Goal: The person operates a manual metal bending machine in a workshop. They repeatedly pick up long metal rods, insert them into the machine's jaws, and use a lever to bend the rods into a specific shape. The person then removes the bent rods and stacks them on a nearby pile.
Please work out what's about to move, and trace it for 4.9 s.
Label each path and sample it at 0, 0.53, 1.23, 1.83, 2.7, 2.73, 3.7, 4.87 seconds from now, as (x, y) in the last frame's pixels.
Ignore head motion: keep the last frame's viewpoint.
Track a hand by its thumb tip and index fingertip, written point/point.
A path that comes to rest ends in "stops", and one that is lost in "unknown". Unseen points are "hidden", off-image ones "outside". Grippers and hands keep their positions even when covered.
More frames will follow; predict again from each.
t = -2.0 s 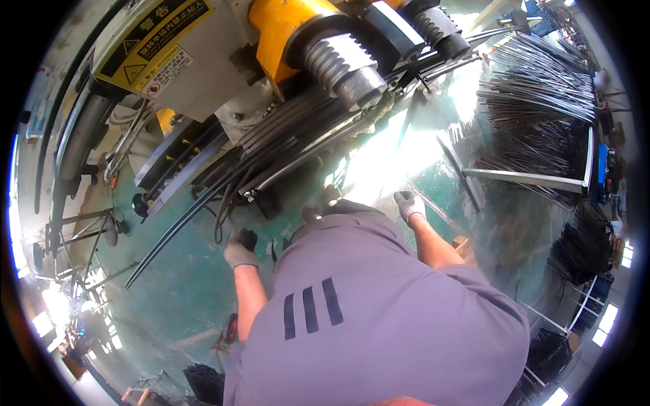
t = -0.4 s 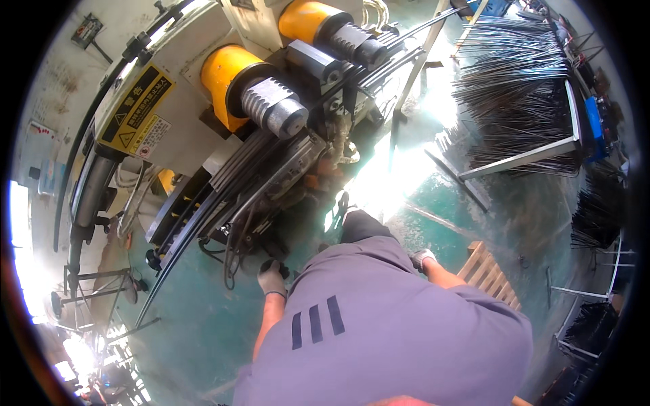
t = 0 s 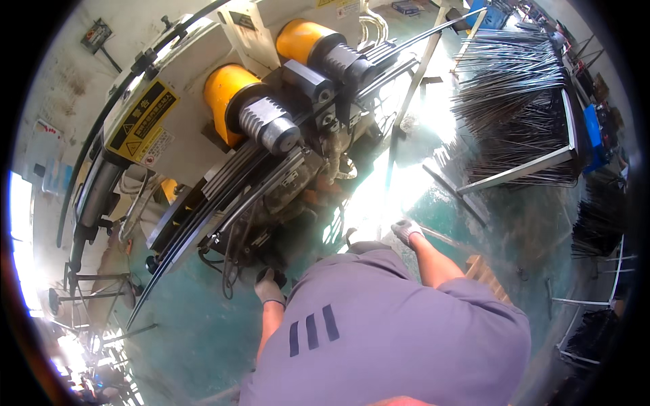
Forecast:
bunch of dark metal rods: (320, 112) (320, 112) (320, 112) (321, 107) (317, 110) (317, 111) (316, 110) (304, 120)
left hand: (269, 268)/(268, 265) (244, 274)/(246, 272) (126, 281)/(133, 268) unknown
right hand: (393, 226)/(395, 229) (389, 232)/(392, 233) (427, 97)/(429, 98) outside (370, 2)/outside (369, 2)/outside (358, 5)/(364, 4) (346, 8)/(352, 8)

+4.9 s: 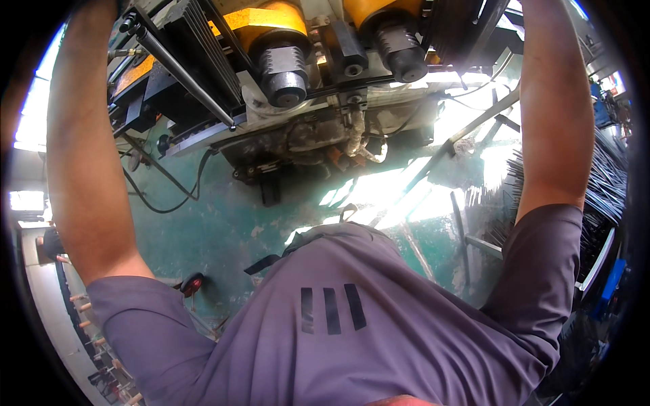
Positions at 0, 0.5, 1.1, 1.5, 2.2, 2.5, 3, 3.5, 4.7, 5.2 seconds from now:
bunch of dark metal rods: (350, 84) (361, 78) (355, 205) (357, 238) (357, 246) (356, 247) (355, 248) (352, 249) stops
right hand: outside/(451, 2) outside (461, 184)/(472, 177) (403, 237)/(408, 234) (379, 263)/(384, 256) (380, 278)/(380, 269) (387, 281)/(380, 274) (389, 283)/(381, 276) (368, 250)/(370, 244) (328, 275)/(327, 271)

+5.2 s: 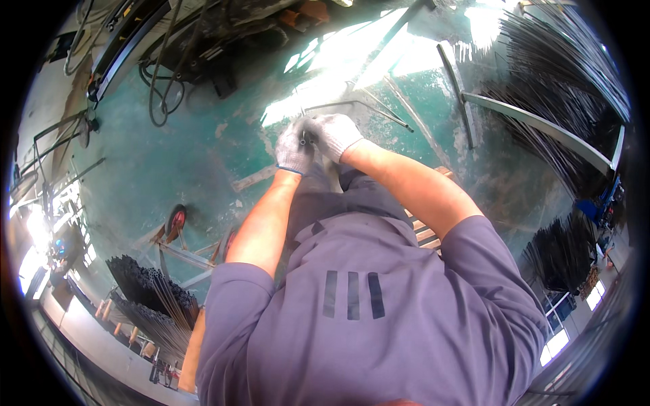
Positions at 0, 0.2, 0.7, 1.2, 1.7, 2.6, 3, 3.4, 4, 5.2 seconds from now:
left hand: (307, 134)/(307, 119) (307, 132)/(307, 122) (308, 125)/(305, 119) (301, 122)/(298, 117) (303, 121)/(299, 118) (300, 122)/(297, 119) (300, 122)/(295, 119) (300, 125)/(297, 121) (293, 122)/(289, 118) (294, 126)/(290, 122)
right hand: (312, 136)/(309, 131) (316, 138)/(311, 130) (397, 148)/(398, 104) (390, 107)/(383, 100) (394, 110)/(386, 103) (382, 118)/(385, 117) (381, 114)/(383, 115) (380, 114)/(382, 116) (375, 117)/(376, 114) (375, 118)/(376, 118)

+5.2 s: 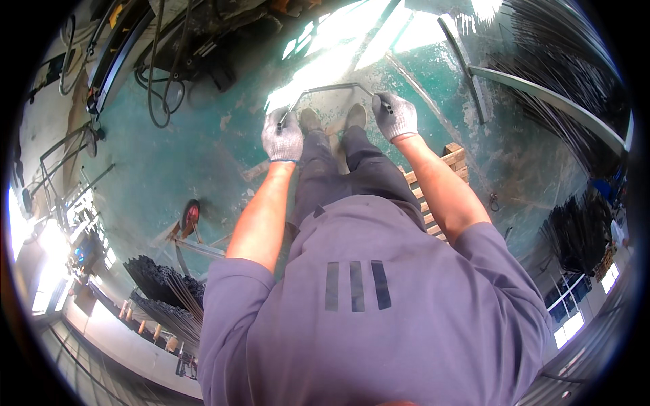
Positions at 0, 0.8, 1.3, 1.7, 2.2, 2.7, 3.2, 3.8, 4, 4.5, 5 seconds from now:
bunch of dark metal rods: (331, 86) (330, 88) (330, 87) (333, 86) (334, 85) (330, 86) (328, 86) (330, 86) (330, 85) (335, 107) (503, 166)
left hand: (291, 114)/(286, 111) (291, 109)/(287, 107) (289, 108)/(284, 106) (288, 107)/(284, 105) (286, 109)/(283, 107) (289, 107)/(285, 105) (290, 105)/(287, 103) (290, 112)/(287, 110) (292, 109)/(288, 107) (278, 108)/(272, 107) (468, 138)/(470, 124)
right hand: (374, 98)/(376, 98) (373, 93)/(376, 92) (371, 90)/(373, 91) (370, 87)/(372, 90) (372, 87)/(374, 89) (371, 89)/(373, 91) (374, 91)/(377, 97) (373, 94)/(376, 97) (373, 94)/(378, 99) (365, 94)/(370, 101) (391, 69)/(397, 60)

